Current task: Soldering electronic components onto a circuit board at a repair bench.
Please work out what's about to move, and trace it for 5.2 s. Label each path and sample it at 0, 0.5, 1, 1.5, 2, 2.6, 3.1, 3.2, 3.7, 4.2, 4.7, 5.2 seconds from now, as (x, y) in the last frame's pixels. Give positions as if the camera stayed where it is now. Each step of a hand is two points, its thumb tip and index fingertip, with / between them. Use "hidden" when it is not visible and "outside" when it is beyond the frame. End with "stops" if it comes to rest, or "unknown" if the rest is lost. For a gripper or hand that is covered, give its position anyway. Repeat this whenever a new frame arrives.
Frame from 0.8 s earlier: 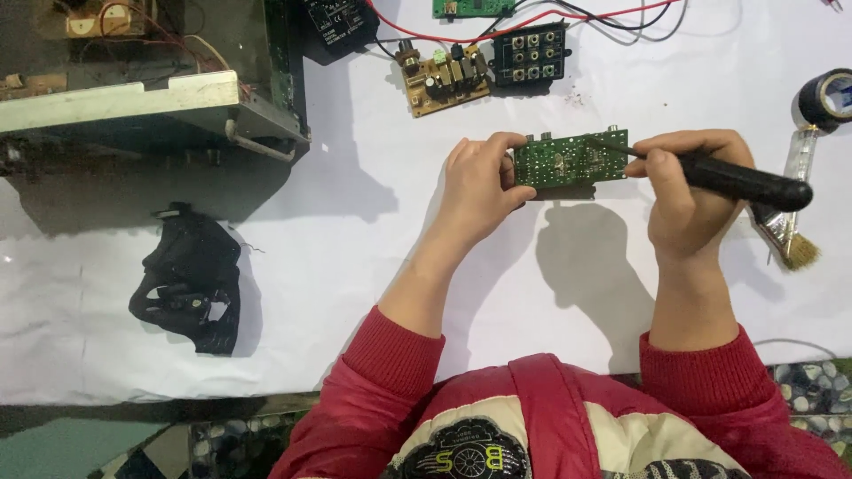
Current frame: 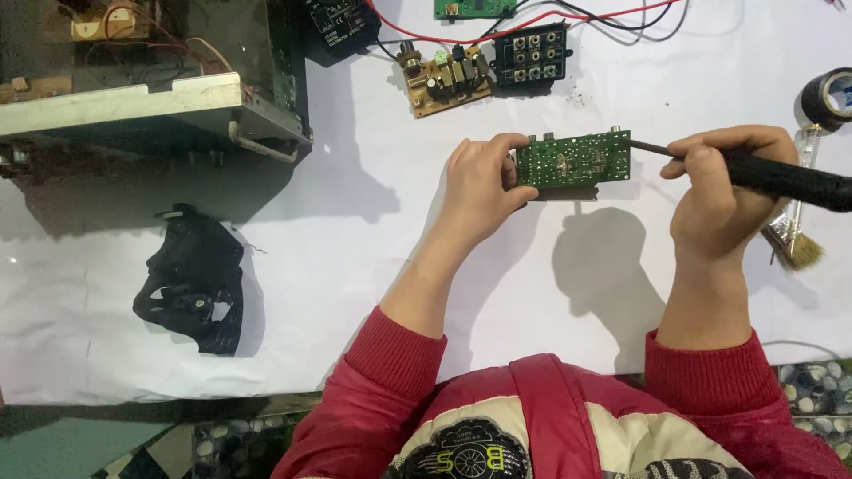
right hand: (699, 148)/(707, 147) (715, 153)/(735, 149) (712, 158)/(734, 157) (708, 160)/(724, 158) (703, 160)/(719, 158) (695, 163)/(708, 159) (691, 163)/(706, 161) stops

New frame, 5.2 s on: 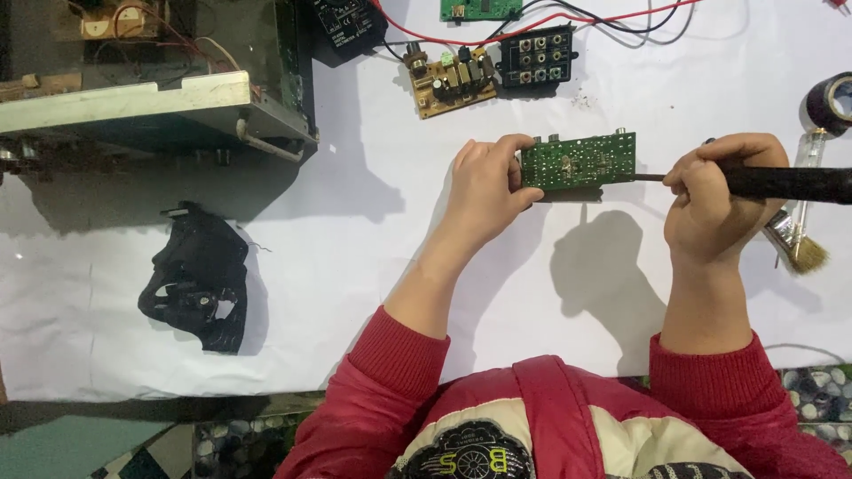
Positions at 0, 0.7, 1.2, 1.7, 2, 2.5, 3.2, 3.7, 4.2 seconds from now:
black-handled soldering iron: (750, 182) (752, 178) (730, 182) (712, 178) (744, 177) (726, 180) (680, 179) (685, 169) (702, 165)
right hand: (694, 169)/(705, 164) (699, 165)/(709, 160) (673, 167)/(694, 149) (658, 159)/(667, 159) (683, 158)/(693, 159) (671, 152)/(679, 159) (630, 156)/(632, 162) (636, 145)/(643, 148) (648, 145)/(666, 140)

